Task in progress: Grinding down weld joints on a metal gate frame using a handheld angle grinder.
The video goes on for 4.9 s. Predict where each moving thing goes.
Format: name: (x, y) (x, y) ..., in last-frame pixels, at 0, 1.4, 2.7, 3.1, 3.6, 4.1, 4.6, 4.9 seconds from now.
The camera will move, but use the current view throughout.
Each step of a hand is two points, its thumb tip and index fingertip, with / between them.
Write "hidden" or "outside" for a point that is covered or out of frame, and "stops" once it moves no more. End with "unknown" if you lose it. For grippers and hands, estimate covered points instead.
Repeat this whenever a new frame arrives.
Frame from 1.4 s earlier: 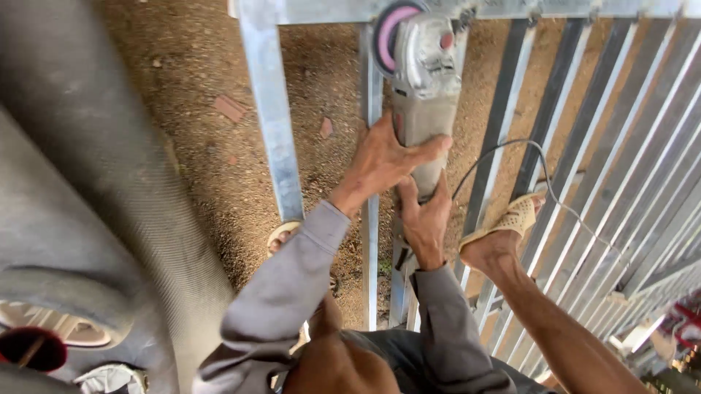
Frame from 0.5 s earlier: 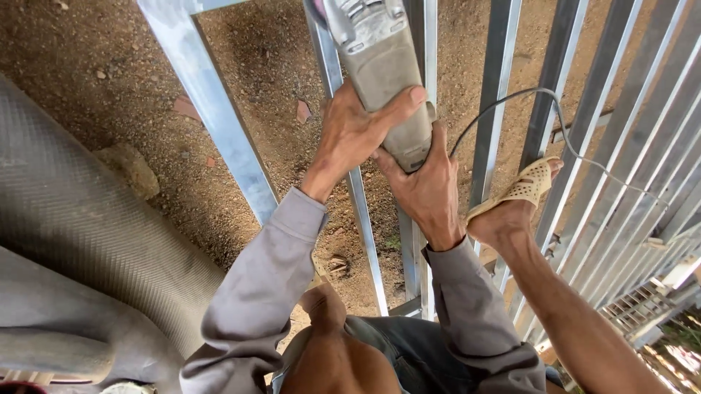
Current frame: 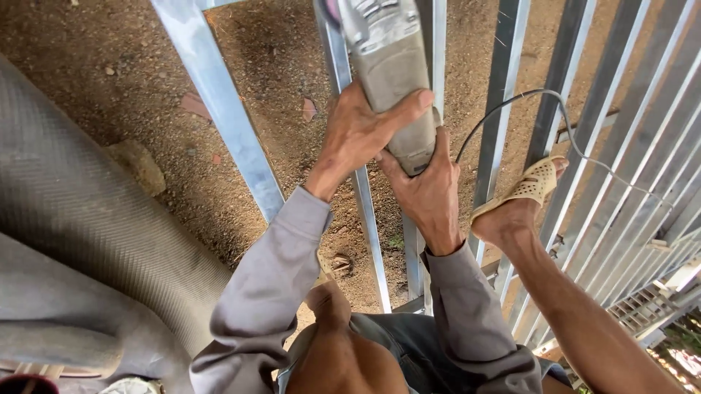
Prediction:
grey corded angle grinder: (390, 61) (390, 56) (397, 42) (393, 48) (400, 54) (391, 57) stops
left hand: (425, 103)/(404, 82) (430, 97)/(404, 82) (421, 96)/(422, 73) (418, 102)/(420, 75) (424, 101)/(413, 87) (414, 107)/(406, 75) stops
right hand: (378, 152)/(428, 113) (370, 150)/(425, 122) (381, 151)/(447, 110) (379, 155)/(439, 117) (379, 149)/(421, 125) (372, 153)/(418, 135) (372, 154)/(420, 130) (372, 151)/(420, 128)

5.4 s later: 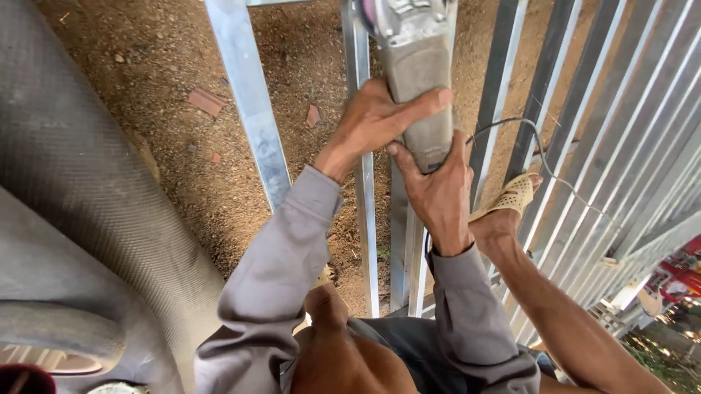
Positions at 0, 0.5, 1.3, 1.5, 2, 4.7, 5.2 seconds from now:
grey corded angle grinder: (417, 58) (439, 67) (444, 43) (436, 42) (434, 44) outside outside
left hand: (441, 101)/(425, 87) (472, 110)/(441, 79) (496, 72)/(476, 43) (487, 75)/(465, 42) (479, 74)/(466, 41) outside outside
right hand: (392, 149)/(433, 139) (427, 149)/(463, 121) (461, 119)/(512, 61) (453, 117)/(498, 62) (449, 113)/(501, 52) unknown

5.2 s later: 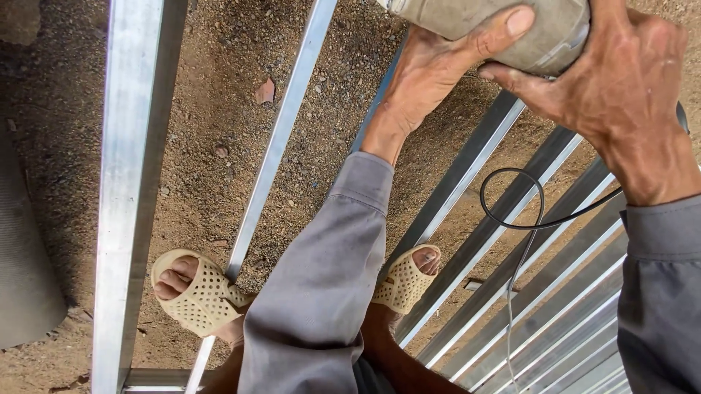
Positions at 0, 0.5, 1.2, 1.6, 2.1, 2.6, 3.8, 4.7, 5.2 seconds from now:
grey corded angle grinder: (458, 11) (460, 5) (462, 10) (467, 8) (464, 5) (465, 3) (459, 1) (532, 131) (494, 122)
left hand: (521, 27)/outside (522, 29)/outside (523, 33)/outside (530, 30)/outside (525, 26)/outside (526, 24)/outside (523, 34)/outside (556, 195)/(528, 149) (506, 182)/(492, 145)
right hand: (485, 69)/outside (491, 81)/outside (490, 84)/outside (494, 80)/outside (491, 81)/outside (490, 78)/outside (492, 89)/(595, 8) (470, 207)/(511, 200) (439, 199)/(490, 191)

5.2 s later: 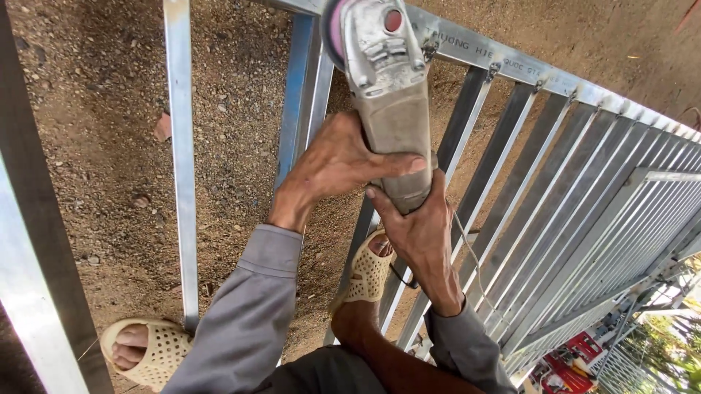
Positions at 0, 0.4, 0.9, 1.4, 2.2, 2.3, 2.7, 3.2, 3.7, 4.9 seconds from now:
grey corded angle grinder: (392, 107) (401, 96) (396, 96) (405, 90) (392, 100) (395, 99) (399, 97) (394, 90) (406, 93) (400, 95)
left hand: (414, 167)/(397, 130) (422, 159)/(400, 123) (422, 162)/(405, 126) (425, 160)/(413, 120) (416, 163)/(407, 120) (416, 163)/(408, 123) (424, 163)/(413, 120) (424, 157)/(412, 114) (433, 162)/(421, 121) (431, 161)/(424, 118)
right hand: (366, 193)/(413, 169) (368, 189)/(417, 170) (366, 193)/(418, 170) (369, 188)/(423, 169) (364, 189)/(426, 166) (363, 191)/(427, 166) (367, 194)/(427, 172) (363, 191)/(430, 165) (374, 195)/(440, 168) (381, 193)/(447, 167)

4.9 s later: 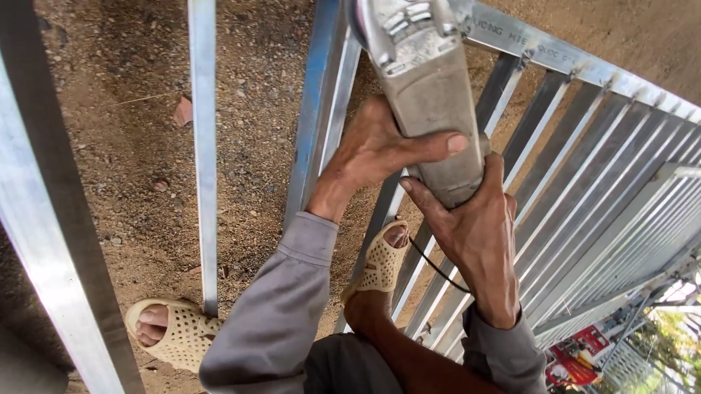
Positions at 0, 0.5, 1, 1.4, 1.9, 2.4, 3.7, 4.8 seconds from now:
grey corded angle grinder: (426, 84) (437, 90) (428, 92) (521, 117) (479, 113) (486, 110) (495, 105) (493, 107)
left hand: (456, 155)/(451, 109) (464, 154)/(451, 116) (463, 154)/(448, 103) (540, 176)/(517, 133) (494, 176)/(480, 135) (496, 173)/(487, 137) (504, 163)/(498, 132) (503, 164)/(495, 135)
right hand: (402, 185)/(471, 161) (402, 186)/(464, 162) (415, 186)/(478, 149) (460, 183)/(493, 176) (437, 185)/(472, 175) (440, 184)/(468, 185) (451, 183)/(483, 186) (451, 188)/(487, 187)

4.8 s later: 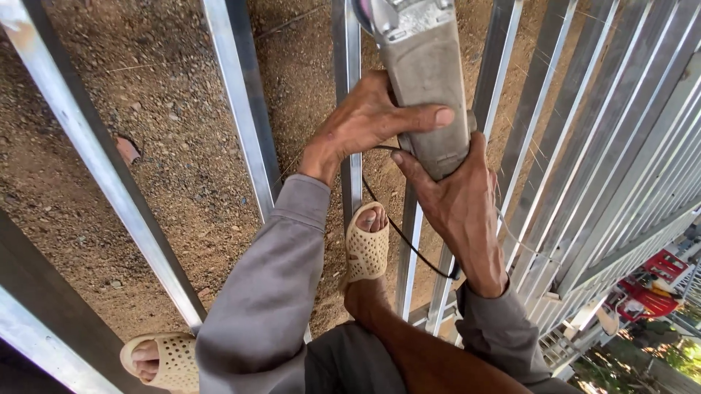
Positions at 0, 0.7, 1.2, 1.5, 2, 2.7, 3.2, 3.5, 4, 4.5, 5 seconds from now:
grey corded angle grinder: (422, 54) (420, 49) (424, 54) (429, 57) (437, 45) (428, 51) (426, 51) (430, 49) (424, 49) (425, 49) (464, 47)
left hand: (442, 118)/(441, 84) (442, 116)/(443, 86) (447, 122)/(446, 91) (452, 121)/(453, 89) (464, 112)/(468, 89) (456, 113)/(461, 88) (454, 115)/(461, 87) (458, 115)/(461, 99) (454, 114)/(462, 88) (455, 114)/(463, 87) (491, 116)/(487, 70)
right hand: (396, 158)/(445, 145) (396, 156)/(448, 142) (402, 160)/(454, 141) (407, 160)/(464, 142) (417, 158)/(487, 123) (411, 158)/(480, 129) (410, 160)/(480, 134) (413, 161)/(484, 122) (413, 163)/(479, 135) (414, 162)/(481, 128) (441, 156)/(503, 126)

